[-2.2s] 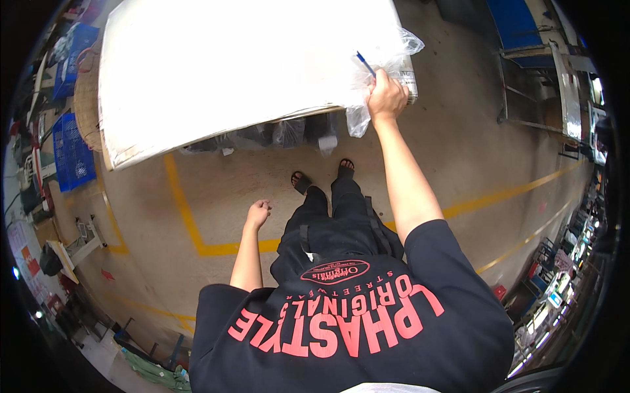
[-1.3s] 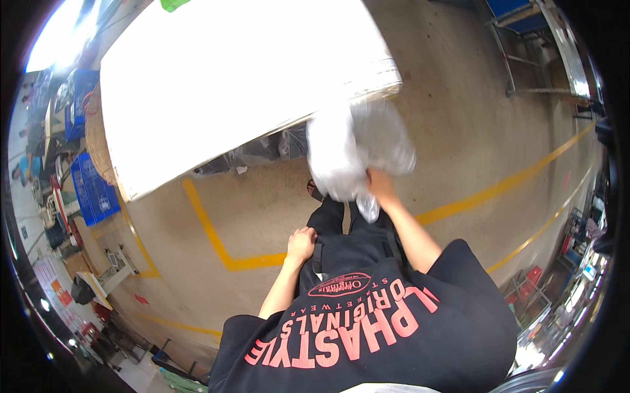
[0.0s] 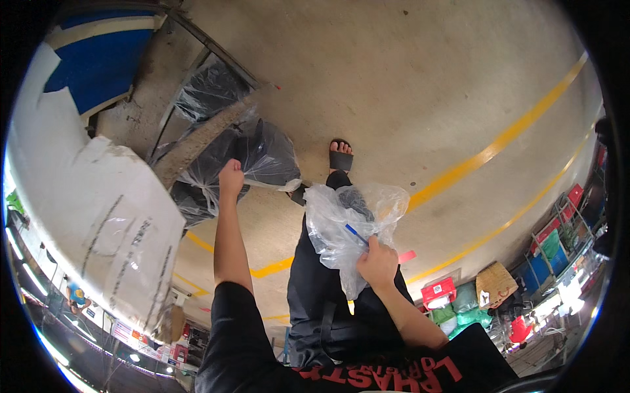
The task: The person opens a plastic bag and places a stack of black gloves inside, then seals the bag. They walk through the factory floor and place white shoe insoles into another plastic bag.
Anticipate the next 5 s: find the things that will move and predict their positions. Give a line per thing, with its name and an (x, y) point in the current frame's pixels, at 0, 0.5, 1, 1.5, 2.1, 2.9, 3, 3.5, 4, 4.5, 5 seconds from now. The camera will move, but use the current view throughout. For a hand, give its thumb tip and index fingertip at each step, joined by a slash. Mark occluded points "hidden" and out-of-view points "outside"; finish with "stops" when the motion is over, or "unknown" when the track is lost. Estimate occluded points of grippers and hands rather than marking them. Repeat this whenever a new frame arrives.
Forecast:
blue pen: (357, 235) (361, 233) (360, 229) (393, 218) (557, 138) hidden hidden hidden hidden hidden hidden
large clear plastic bag: (352, 224) (357, 220) (361, 222) (381, 217) (540, 149) hidden hidden hidden hidden hidden hidden
bag of black gloves: (248, 157) (220, 147) (253, 146) hidden hidden hidden hidden hidden hidden hidden hidden
left hand: (235, 165)/(237, 166) (185, 136)/(173, 123) (272, 201)/(261, 181) (252, 263)/(248, 252) (555, 79)/(540, 73) unknown
right hand: (368, 255)/(371, 248) (373, 253)/(376, 245) (370, 252)/(377, 242) (402, 242)/(405, 224) (553, 159)/(544, 149) unknown

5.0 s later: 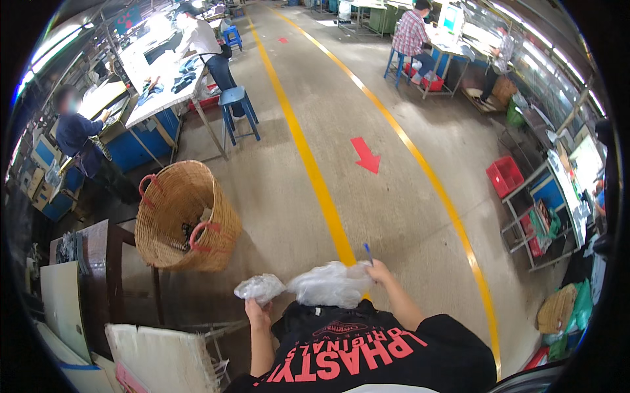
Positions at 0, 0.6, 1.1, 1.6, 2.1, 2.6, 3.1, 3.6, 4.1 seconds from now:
blue pen: (369, 253) (385, 188) (330, 114) (335, 91) (297, 57) (296, 51) (278, 36) (276, 35) (266, 27)
large clear plastic bag: (330, 284) (368, 195) (321, 120) (317, 92) (300, 61) (291, 53) (280, 39) (273, 36) (267, 29)
small clear plastic bag: (259, 288) (268, 202) (264, 127) (263, 85) (254, 63) (248, 50) (243, 42) (239, 36) hidden
left hand: (252, 292)/(253, 287) (265, 195)/(258, 199) (268, 152)/(270, 157) (258, 82)/(259, 84) (260, 81)/(262, 83) (243, 49)/(244, 50) (247, 50)/(248, 51) (235, 36)/(236, 36) (241, 36)/(241, 36)
right hand: (365, 267)/(365, 266) (380, 195)/(382, 202) (328, 117)/(330, 121) (331, 92)/(333, 96) (297, 58)/(299, 61) (293, 51)/(295, 54) (277, 37)/(279, 39) (274, 35)/(275, 37) (266, 27)/(267, 28)

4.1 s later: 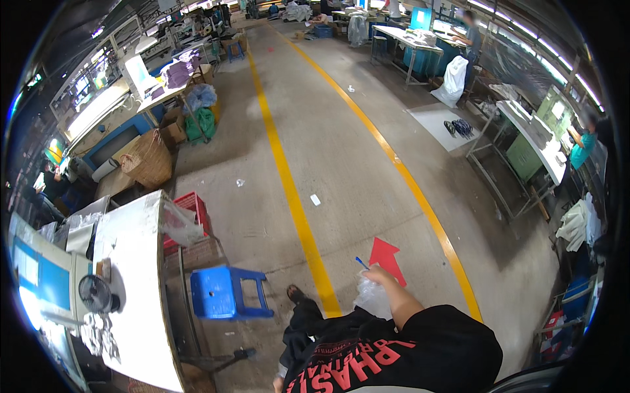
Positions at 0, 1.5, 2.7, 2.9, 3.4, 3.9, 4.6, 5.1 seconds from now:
blue pen: (362, 263) (288, 106) (262, 67) (262, 67) (238, 55) (215, 57) (188, 63) (170, 74)
large clear plastic bag: (372, 296) (287, 112) (260, 71) (260, 70) (247, 54) (222, 53) (194, 58) (174, 70)
small clear plastic bag: hidden (222, 130) (213, 75) (211, 70) (203, 67) (196, 64) (196, 68) (158, 74)
left hand: (280, 365)/(281, 363) (220, 126)/(219, 129) (210, 75)/(211, 75) (208, 70)/(208, 70) (212, 69)/(212, 72) (191, 63)/(189, 65) (193, 68)/(194, 70) (155, 75)/(155, 75)
right hand: (364, 276)/(368, 277) (285, 108)/(288, 113) (260, 68)/(262, 70) (260, 67)/(262, 70) (238, 55)/(240, 57) (215, 57)/(217, 58) (190, 61)/(191, 62) (172, 72)/(174, 73)

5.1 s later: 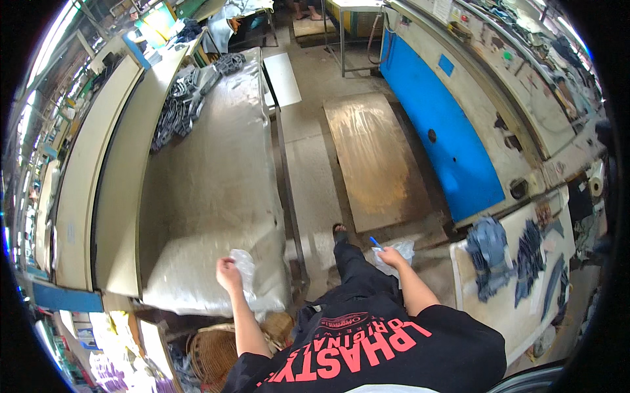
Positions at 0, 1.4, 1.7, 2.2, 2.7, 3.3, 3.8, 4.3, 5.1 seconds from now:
blue pen: (377, 244) (327, 68) (312, 43) (253, 15) (234, 11) (216, 22) (193, 28) (180, 33) (179, 32)
large clear plastic bag: (394, 257) (330, 80) (320, 56) (251, 27) (234, 29) (219, 32) (197, 39) (182, 55) (180, 55)
small clear plastic bag: (243, 271) (264, 66) (264, 55) (259, 35) (246, 38) (234, 32) (201, 38) hidden hidden
left hand: (229, 265)/(231, 263) (260, 60)/(263, 60) (258, 49)/(262, 52) (261, 27)/(262, 30) (231, 39)/(236, 45) (219, 38)/(223, 37) (187, 42)/(190, 43) (180, 50)/(181, 52) (180, 49)/(181, 49)
right hand: (375, 255)/(381, 256) (327, 75)/(332, 79) (311, 49)/(317, 52) (256, 19)/(258, 22) (238, 16)/(238, 17) (222, 24)/(225, 26) (200, 30)/(198, 31) (183, 39)/(181, 39) (163, 50)/(162, 48)

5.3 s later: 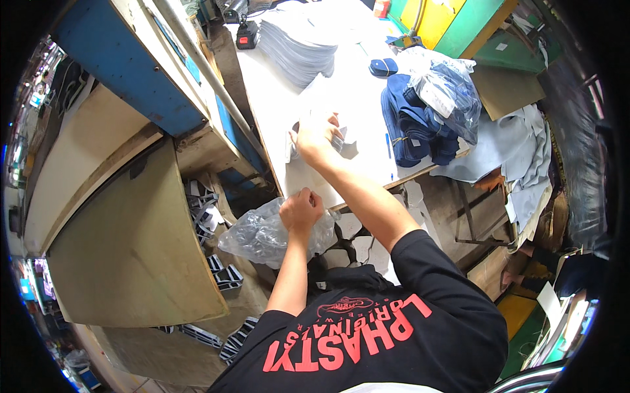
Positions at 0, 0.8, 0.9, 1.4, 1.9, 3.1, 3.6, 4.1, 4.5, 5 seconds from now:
large clear plastic bag: (264, 234) (263, 232) (262, 232) (261, 234) (262, 235) (296, 356) (269, 385) outside outside outside
stack of long curved white shoe pieces: (313, 113) (311, 111) (311, 111) (311, 110) (358, 121) (363, 313) (312, 352) (308, 355) (304, 360) (309, 346)
left hand: (312, 194)/(309, 200) (314, 195)/(307, 200) (313, 194)/(306, 201) (315, 194)/(309, 198) (312, 192)/(308, 195) (291, 380)/(284, 388) outside/(239, 386) outside outside outside
right hand: (296, 131)/(315, 113) (287, 149)/(301, 131) (288, 149)/(301, 134) (291, 150)/(310, 137) (393, 152)/(378, 137) (420, 326)/(395, 308) (363, 364)/(340, 350) (359, 372)/(334, 360) (338, 377)/(317, 369) (355, 370)/(328, 353)

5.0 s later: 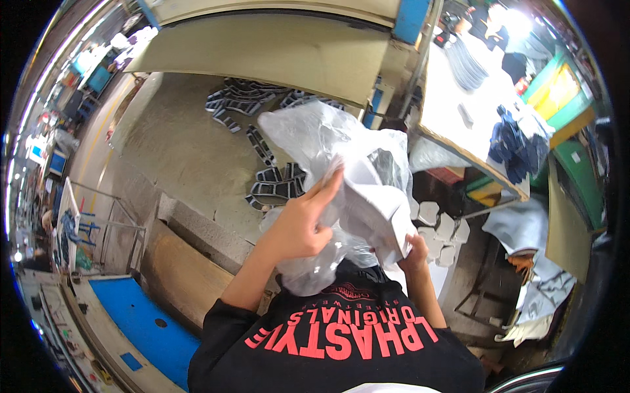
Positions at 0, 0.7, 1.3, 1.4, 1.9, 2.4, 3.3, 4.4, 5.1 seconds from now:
large clear plastic bag: (330, 157) (326, 207) (282, 192) (280, 193) (274, 147) (279, 136) (304, 154) (329, 113) (329, 116)
small clear plastic bag: (307, 265) (254, 285) (214, 270) (213, 269) (175, 214) (201, 209) (301, 220) (337, 183) (289, 180)
stack of long curved white shoe pieces: (369, 206) (336, 206) (274, 196) (274, 193) (277, 176) (289, 160) (315, 138) stops
small stack of white insole pieces: (466, 114) (466, 114) (466, 114) (466, 114) (466, 114) (466, 114) (466, 114) (465, 131) (430, 116)
left hand: (322, 233)/(346, 172) (250, 240)/(244, 177) (212, 221)/(197, 172) (210, 220)/(195, 173) (168, 169)/(161, 121) (203, 164)/(201, 115) (304, 183)/(296, 156) (318, 166)/(308, 128) (236, 142)/(228, 118)
right hand: (408, 236)/(387, 215) (357, 206)/(356, 185) (343, 207)/(343, 179) (339, 206)/(342, 183) (333, 145)/(350, 136) (333, 127)/(336, 114) (451, 120)/(453, 115) (470, 138)/(467, 118) (439, 115)/(416, 116)

